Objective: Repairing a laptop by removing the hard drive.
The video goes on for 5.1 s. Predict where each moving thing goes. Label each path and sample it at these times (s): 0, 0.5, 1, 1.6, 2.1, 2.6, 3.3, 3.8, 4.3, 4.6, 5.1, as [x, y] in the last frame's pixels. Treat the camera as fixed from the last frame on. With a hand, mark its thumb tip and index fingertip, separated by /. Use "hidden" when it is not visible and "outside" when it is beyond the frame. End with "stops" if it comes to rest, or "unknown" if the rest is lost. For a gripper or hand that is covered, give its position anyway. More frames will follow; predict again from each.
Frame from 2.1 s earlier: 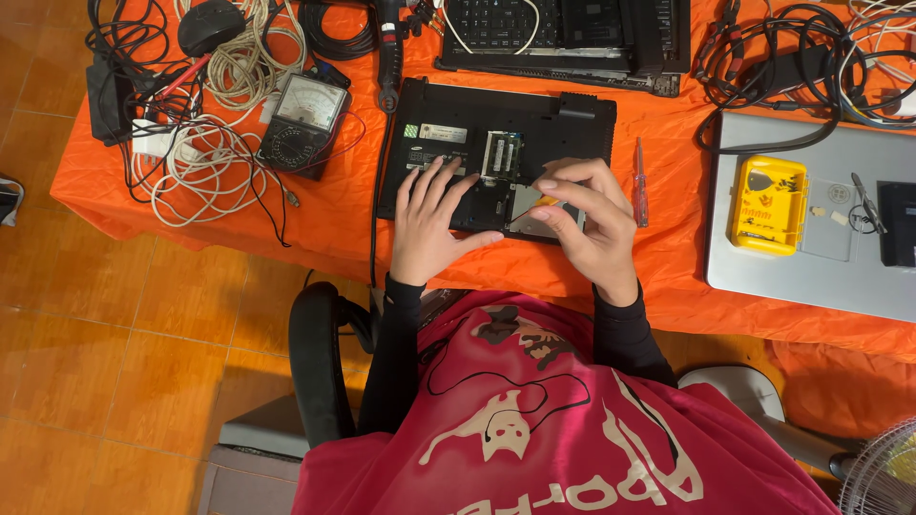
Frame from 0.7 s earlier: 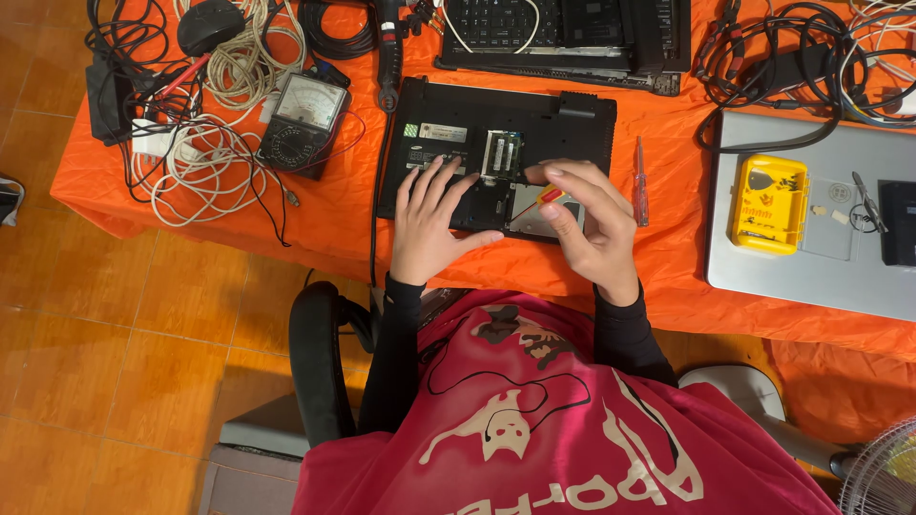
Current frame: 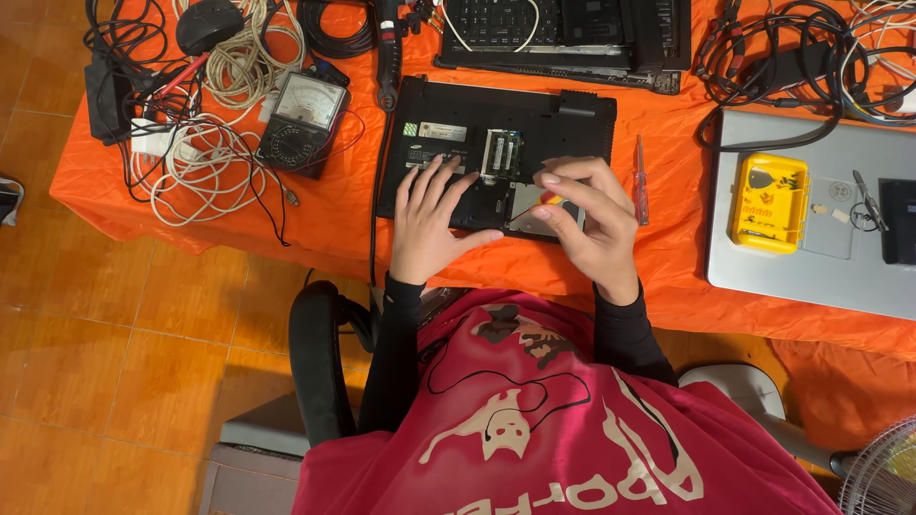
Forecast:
long screwdriver with yellow and red handle: [541, 203] [537, 204] [548, 205] [549, 203] [548, 190] [550, 179] [893, 176] [902, 231] stops
left hand: [499, 236]/[472, 175] [499, 237]/[470, 176] [499, 236]/[473, 177] [500, 236]/[474, 178] [502, 232]/[478, 175] [502, 232]/[478, 172] [510, 217]/[484, 160] [488, 220]/[459, 158] [360, 160]/[369, 152] [352, 163]/[384, 169] [334, 168]/[382, 187]
right hand: [535, 209]/[544, 176] [532, 210]/[540, 180] [546, 212]/[557, 183] [549, 207]/[554, 174] [550, 189]/[564, 146] [555, 172]/[577, 132] outside outside outside outside outside

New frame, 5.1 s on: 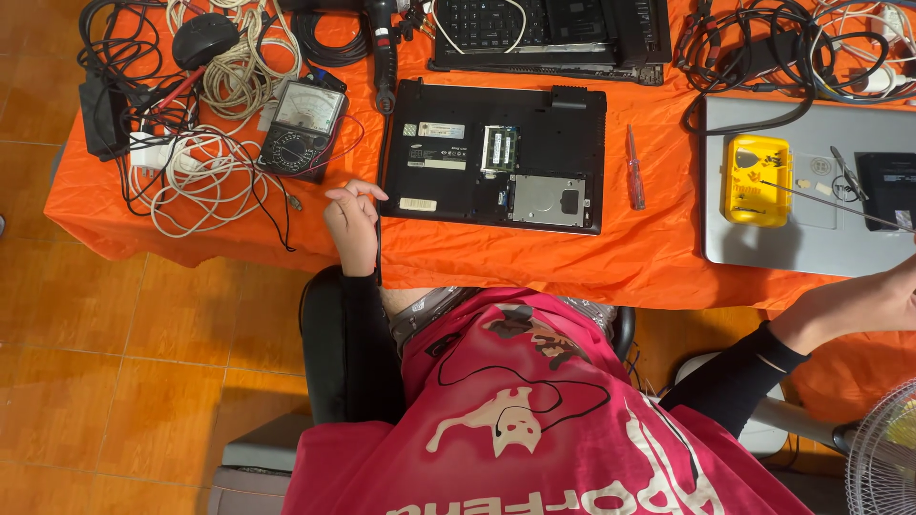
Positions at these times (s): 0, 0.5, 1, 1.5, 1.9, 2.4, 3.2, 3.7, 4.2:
long screwdriver with yellow and red handle: [876, 219] [881, 221] [892, 232] [889, 214] [876, 210] [865, 210] [856, 225] [711, 167] [644, 172]
left hand: [335, 185]/[381, 201] [447, 224]/[392, 153] [453, 227]/[403, 152] [456, 220]/[409, 151] [457, 221]/[411, 153] [452, 220]/[402, 148] [444, 227]/[386, 155] [494, 233]/[449, 165] [493, 227]/[451, 165]
right hand: outside/[910, 271] outside/[907, 244] outside outside outside outside outside/[896, 237] [737, 196]/[754, 219] [647, 209]/[646, 202]

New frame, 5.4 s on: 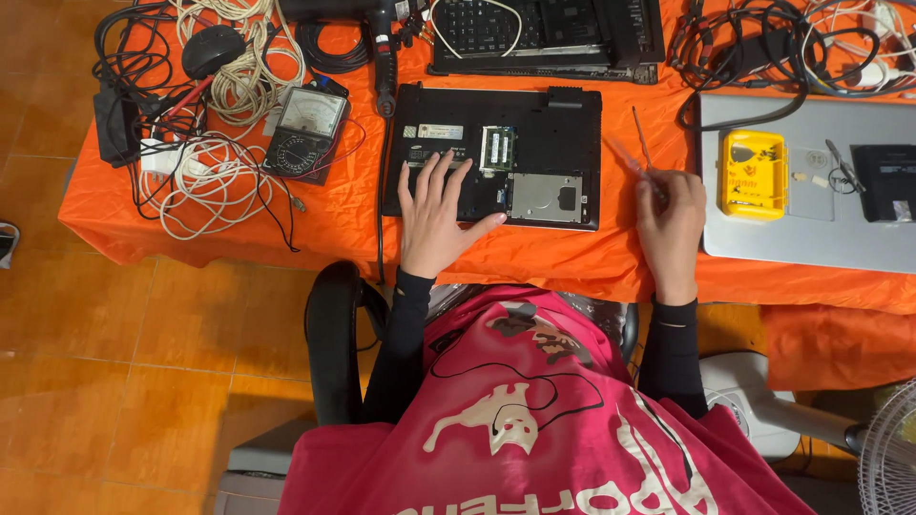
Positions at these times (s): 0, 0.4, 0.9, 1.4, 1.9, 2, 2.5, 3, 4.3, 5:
small translucent red tester screwdriver: [634, 166] [641, 173] [627, 192] [621, 191] [620, 194] [620, 194] [619, 193] [620, 188] [622, 184] [648, 162]
left hand: [503, 220]/[465, 163] [503, 216]/[466, 159] [504, 213]/[467, 160] [502, 214]/[464, 159] [501, 217]/[463, 161] [501, 217]/[463, 161] [501, 217]/[464, 161] [502, 216]/[465, 161] [568, 219]/[546, 156] [563, 214]/[540, 156]
right hand: [641, 188]/[650, 180] [649, 179]/[657, 169] [642, 193]/[644, 192] [637, 193]/[635, 189] [635, 188]/[643, 194] [635, 187]/[643, 194] [634, 183]/[643, 196] [637, 178]/[638, 190] [637, 180]/[638, 186] [667, 167]/[671, 158]

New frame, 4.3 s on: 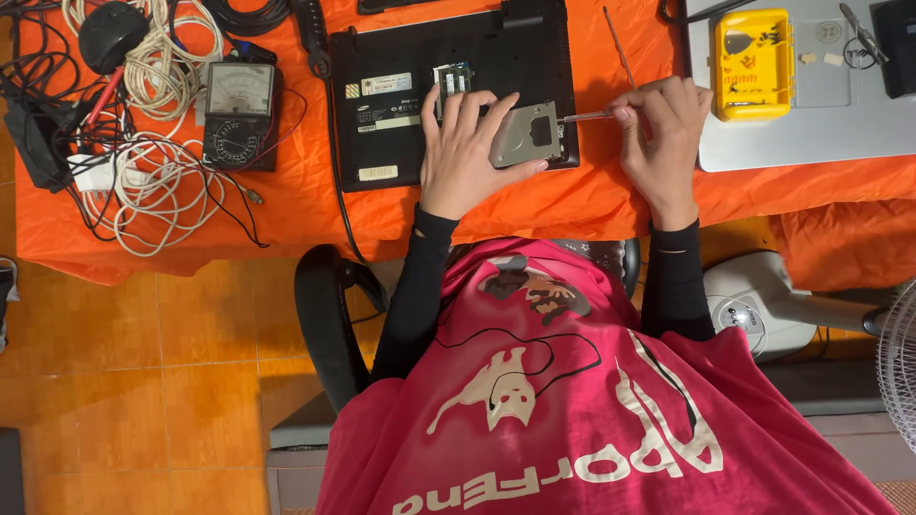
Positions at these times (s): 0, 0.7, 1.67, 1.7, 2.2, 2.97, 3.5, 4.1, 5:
small translucent red tester screwdriver: [604, 114] [629, 86] hidden hidden hidden hidden outside stops
hard drive in metal caddy: [524, 136] [520, 132] [537, 68] [537, 44] outside [497, 11] outside outside outside
left hand: [544, 169]/[510, 99] [539, 165]/[504, 100] [525, 97]/[540, 39] [521, 70]/[545, 22] outside outside outside outside outside
right hand: [618, 110]/[621, 117] [651, 90]/[656, 78] [587, 63]/[590, 44] [583, 45]/[583, 28] [511, 29]/[498, 15] [517, 47]/[505, 40] [508, 31]/[502, 29] outside outside

